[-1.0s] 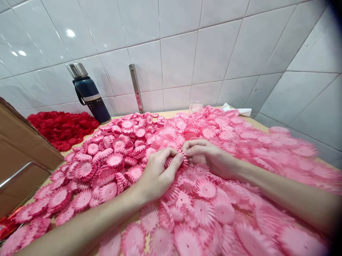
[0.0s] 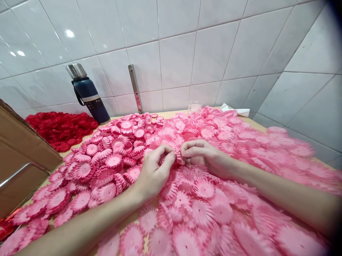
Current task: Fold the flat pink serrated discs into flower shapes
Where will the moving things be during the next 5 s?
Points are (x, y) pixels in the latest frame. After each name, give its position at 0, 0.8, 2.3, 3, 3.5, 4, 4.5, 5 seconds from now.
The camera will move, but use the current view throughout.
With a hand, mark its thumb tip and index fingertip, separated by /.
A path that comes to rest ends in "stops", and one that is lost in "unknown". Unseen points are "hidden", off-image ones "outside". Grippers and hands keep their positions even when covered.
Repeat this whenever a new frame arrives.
left hand: (175, 153)/(177, 162) (179, 154)/(181, 164) (166, 147)/(167, 158) (164, 147)/(164, 158) (160, 147)/(162, 158) (170, 147)/(172, 156) (179, 153)/(178, 159) (181, 155)/(181, 162)
right hand: (182, 155)/(185, 159) (181, 159)/(183, 158) (192, 155)/(195, 159) (195, 156)/(194, 162) (194, 157)/(199, 161) (186, 159)/(193, 160) (184, 159)/(188, 160) (183, 159)/(191, 159)

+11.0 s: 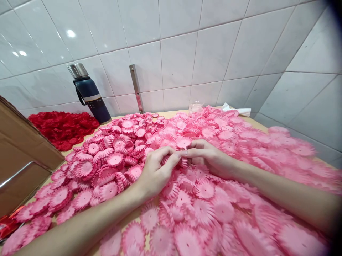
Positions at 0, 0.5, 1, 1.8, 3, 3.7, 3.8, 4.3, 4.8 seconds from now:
pink serrated disc stack: (182, 153) (182, 154) (182, 153) (182, 154) (177, 146) (176, 146) (176, 148) (179, 150) (179, 154)
left hand: (180, 153)/(181, 166) (183, 157)/(183, 165) (188, 161)/(181, 166) (179, 155)/(183, 164) (174, 150)/(177, 155) (177, 153)/(180, 152) (178, 154)/(179, 152) (180, 156)/(181, 152) (181, 154)/(180, 157)
right hand: (181, 156)/(187, 158) (179, 153)/(188, 158) (182, 149)/(191, 158) (182, 149)/(185, 156) (179, 146)/(178, 143) (178, 148)/(178, 142) (179, 147)/(184, 139) (181, 146)/(186, 160) (182, 154)/(191, 164)

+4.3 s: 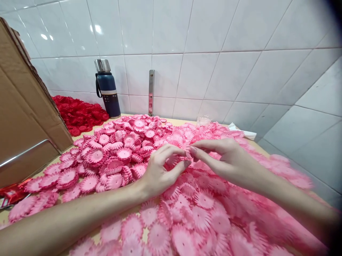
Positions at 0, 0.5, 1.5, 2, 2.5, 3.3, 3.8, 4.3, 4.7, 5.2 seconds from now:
pink serrated disc stack: (189, 156) (188, 159) (186, 162) (188, 159) (187, 161) stops
left hand: (188, 161)/(190, 158) (190, 160)/(188, 163) (187, 157)/(185, 164) (186, 156)/(186, 166) (188, 158)/(188, 167) (189, 159)/(189, 169) (187, 159)/(187, 168) (189, 161)/(189, 169) (188, 160)/(188, 169) (191, 160)/(188, 164)
right hand: (191, 153)/(193, 166) (191, 160)/(197, 171) (191, 163)/(188, 169) (192, 162)/(190, 169) (193, 164)/(189, 169) (194, 166)/(189, 169) (195, 165)/(190, 170) (196, 166)/(191, 170) (199, 165)/(199, 171) (194, 167)/(193, 170)

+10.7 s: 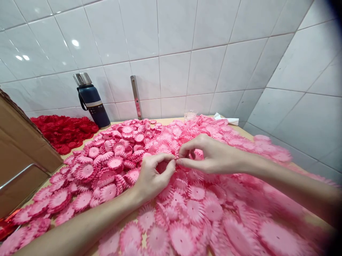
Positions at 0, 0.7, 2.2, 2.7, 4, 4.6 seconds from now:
right hand: (180, 162)/(180, 167) (182, 162)/(188, 168) (180, 165)/(189, 169) stops

